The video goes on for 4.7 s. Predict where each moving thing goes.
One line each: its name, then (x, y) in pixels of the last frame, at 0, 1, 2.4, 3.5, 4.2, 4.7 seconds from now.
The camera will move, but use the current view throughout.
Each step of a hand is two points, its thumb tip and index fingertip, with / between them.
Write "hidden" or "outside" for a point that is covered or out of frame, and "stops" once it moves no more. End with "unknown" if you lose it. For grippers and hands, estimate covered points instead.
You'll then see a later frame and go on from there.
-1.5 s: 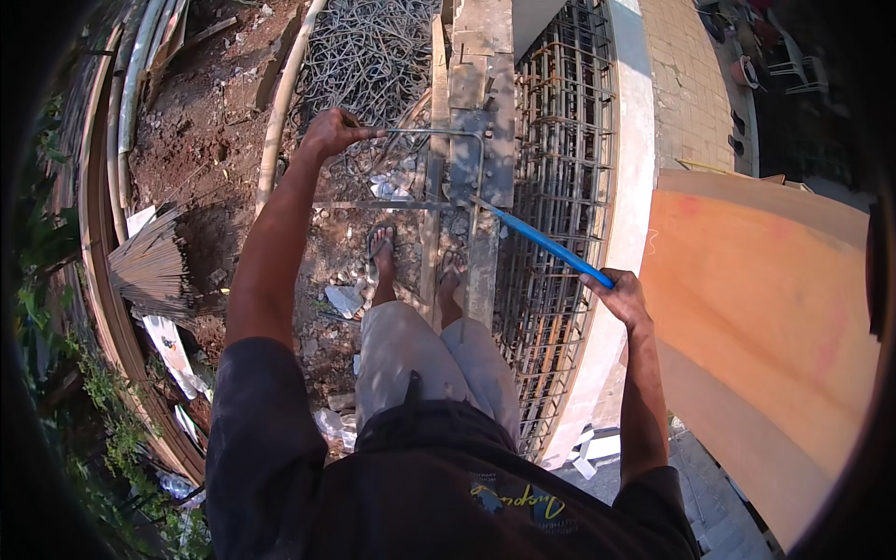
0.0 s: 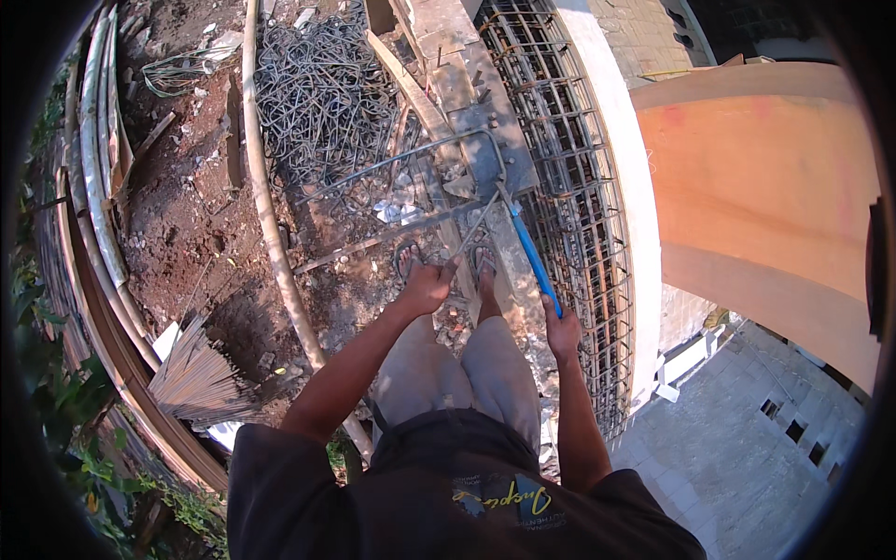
blue-handled rebar bending lever: (531, 252) (531, 245) (485, 282) (476, 271) (474, 272) (468, 275)
left hand: (455, 262)/(442, 292) (459, 255)/(440, 277) (435, 213)/(418, 148) (423, 202)/(422, 142) stops
right hand: (539, 301)/(545, 321) (558, 298)/(563, 308) (472, 337)/(479, 357) (453, 326)/(457, 353) (443, 321)/(447, 346) (438, 320)/(442, 342)

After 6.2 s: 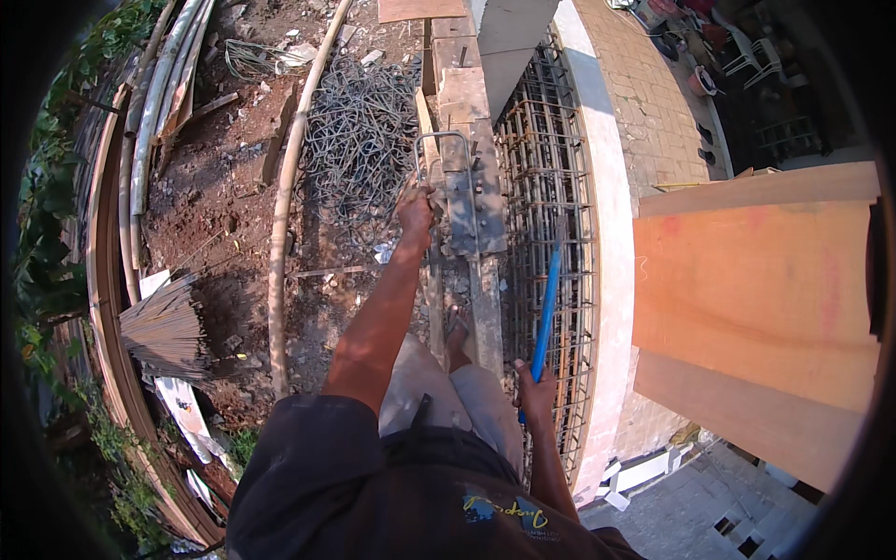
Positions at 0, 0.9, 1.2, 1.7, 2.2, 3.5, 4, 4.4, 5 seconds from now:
blue-handled rebar bending lever: (547, 308) (531, 280) (536, 276) (532, 283) (503, 308) (451, 315) (407, 304) (434, 305) (488, 340)
bent steel rebar stirrup: (448, 175) (448, 181) (449, 180) (451, 179) (452, 185) (436, 209) (437, 191) (448, 185) (448, 192)
left hand: (425, 183)/(435, 190) (442, 131)/(433, 148) (443, 131)/(429, 147) (444, 131)/(436, 150) (443, 128)/(436, 147) (432, 127)/(421, 143) (435, 128)/(423, 143) (439, 130)/(433, 141) (425, 132)/(428, 148)
right hand: (519, 362)/(522, 373) (572, 304)/(583, 314) (573, 299)/(586, 305) (583, 309)/(585, 312) (535, 354)/(535, 362) (452, 378)/(464, 394) (384, 355)/(388, 372) (416, 358)/(417, 374) (455, 394)/(457, 411)

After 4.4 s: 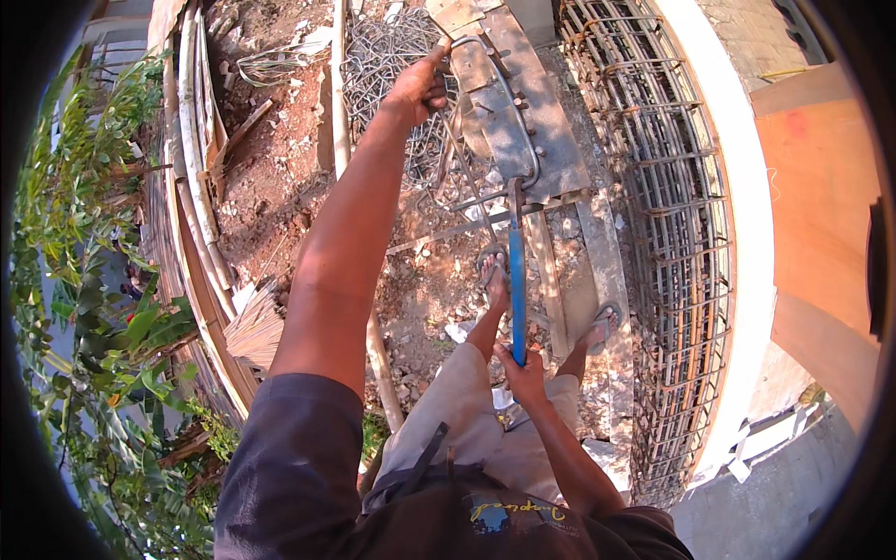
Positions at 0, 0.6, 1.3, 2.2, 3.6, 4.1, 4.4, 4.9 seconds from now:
blue-handled rebar bending lever: (517, 273) (588, 318) (582, 352) (632, 310) (578, 275) (580, 284) (569, 278) (576, 276)
bent steel rebar stirrup: (490, 112) (488, 120) (457, 204) (488, 164) (472, 164) (480, 162) (474, 157) (470, 156)
left hand: (447, 46)/(447, 62) (427, 55)/(441, 72) (383, 217)/(413, 196) (423, 143)/(426, 157) (464, 131)/(438, 158) (481, 129)/(453, 153) (473, 127)/(451, 146) (474, 127)/(454, 142)
right hand: (497, 346)/(501, 365) (545, 393)/(547, 414) (543, 416)/(541, 435) (639, 386)/(649, 412) (597, 335)/(615, 360) (594, 355)/(604, 377) (591, 353)/(598, 370) (599, 346)/(608, 365)

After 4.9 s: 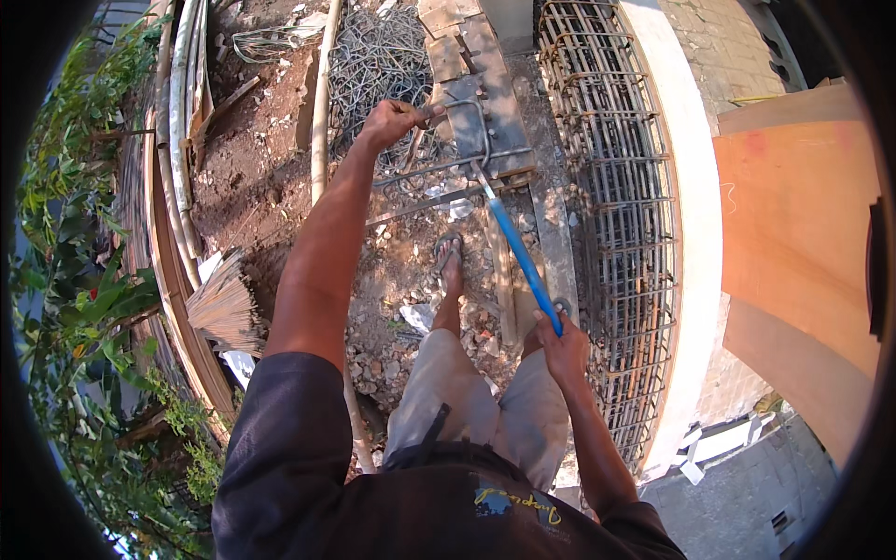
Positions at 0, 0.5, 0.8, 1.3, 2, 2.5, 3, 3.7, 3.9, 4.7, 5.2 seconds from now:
blue-handled rebar bending lever: (519, 251) (489, 260) (428, 277) (432, 238) (538, 357) (518, 338) (531, 298) (587, 212) (584, 211) (511, 265) (515, 268)
bent steel rebar stirrup: (434, 140) (425, 144) (431, 145) (428, 145) (438, 97) (464, 112) (469, 118) (455, 112) (454, 113) (457, 115) (461, 111)
left hand: (440, 114)/(421, 128) (433, 118)/(414, 135) (429, 114)/(414, 133) (430, 113)/(418, 136) (425, 152)/(429, 121) (433, 93)/(417, 68) (437, 48)/(443, 71) (420, 48)/(431, 68) (420, 48)/(430, 70) (420, 40)/(422, 69) (424, 39)/(417, 65)
right hand: (539, 314)/(548, 335) (498, 334)/(506, 349) (419, 346)/(433, 365) (394, 298)/(400, 320) (493, 388)/(490, 409) (476, 393)/(478, 412) (503, 373)/(508, 383) (638, 242)/(665, 250) (636, 242)/(655, 250) (529, 319)/(532, 328) (514, 330)/(525, 351)

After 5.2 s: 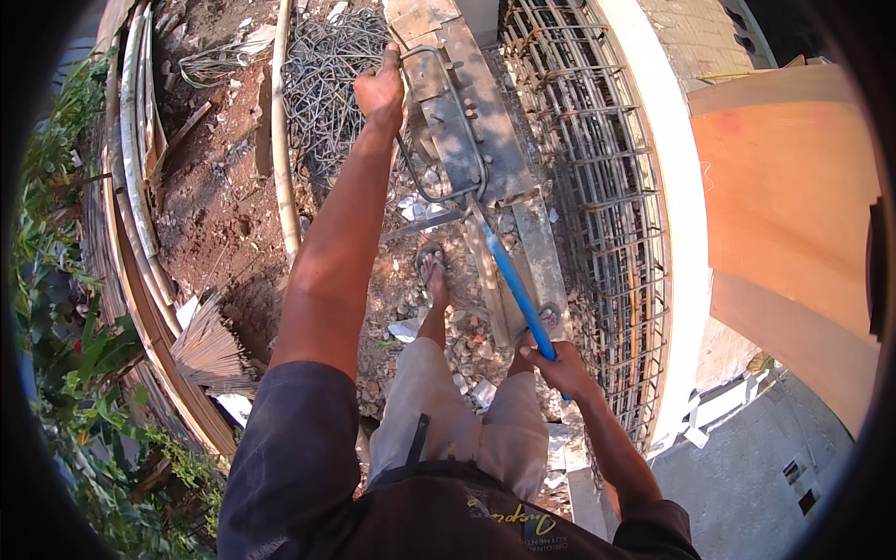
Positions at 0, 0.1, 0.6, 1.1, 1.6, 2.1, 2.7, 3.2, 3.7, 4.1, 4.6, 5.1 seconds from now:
blue-handled rebar bending lever: (517, 290) (509, 286) (458, 293) (438, 293) (388, 270) (574, 317) (623, 352) (611, 312) (556, 348) (450, 305) (560, 315) (587, 305)
bent steel rebar stirrup: (441, 126) (434, 127) (421, 150) (410, 146) (397, 148) (412, 144) (403, 371) hidden hidden hidden hidden hidden
left hand: (394, 49)/(387, 79) (386, 52)/(378, 79) (381, 44)/(380, 78) (373, 48)/(370, 73) (371, 49)/(370, 80) (348, 80)/(368, 92) (358, 341)/(365, 343) (254, 206)/(268, 197) unknown
right hand: (524, 354)/(536, 371) (522, 352)/(536, 369) (459, 354)/(468, 370) (449, 359)/(463, 376) (372, 321)/(378, 341) (561, 368)/(564, 378) (618, 393)/(622, 399) (608, 363)/(616, 357) (611, 372)/(623, 365) (731, 343)/(745, 330) (718, 314)/(729, 307) (628, 337)/(639, 333)

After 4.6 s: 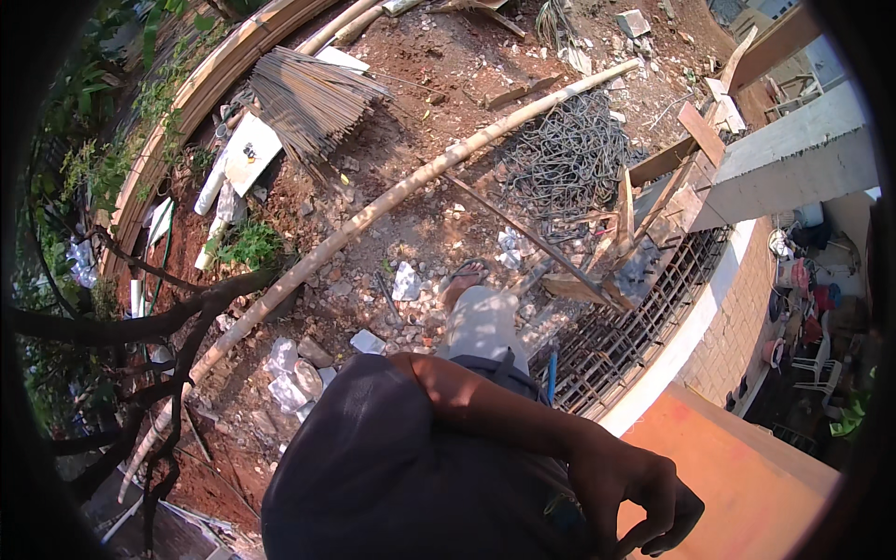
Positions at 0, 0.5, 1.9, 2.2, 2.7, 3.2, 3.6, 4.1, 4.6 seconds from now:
blue-handled rebar bending lever: (552, 375) (552, 392) (523, 275) (518, 260) (529, 288) (536, 267) (555, 215) (682, 264) (793, 261)
bunch of straight steel rods: hidden hidden (273, 125) (276, 128) (315, 157) (375, 211) (508, 225) (660, 227) (839, 201)
left hand: outside (479, 246)/(471, 246) (301, 150)/(306, 154) (284, 130)/(286, 136) (344, 179)/(346, 187) (426, 302)/(435, 308) (468, 373)/(471, 387) (497, 357)/(493, 346) (862, 265)/(845, 265)
right hand: (633, 448)/(635, 453) (554, 430)/(557, 436) (531, 288)/(541, 295) (520, 257)/(529, 262) (540, 282)/(545, 284) (545, 310)/(543, 307) (540, 227)/(522, 212) (650, 281)/(649, 272) (750, 274)/(751, 252)

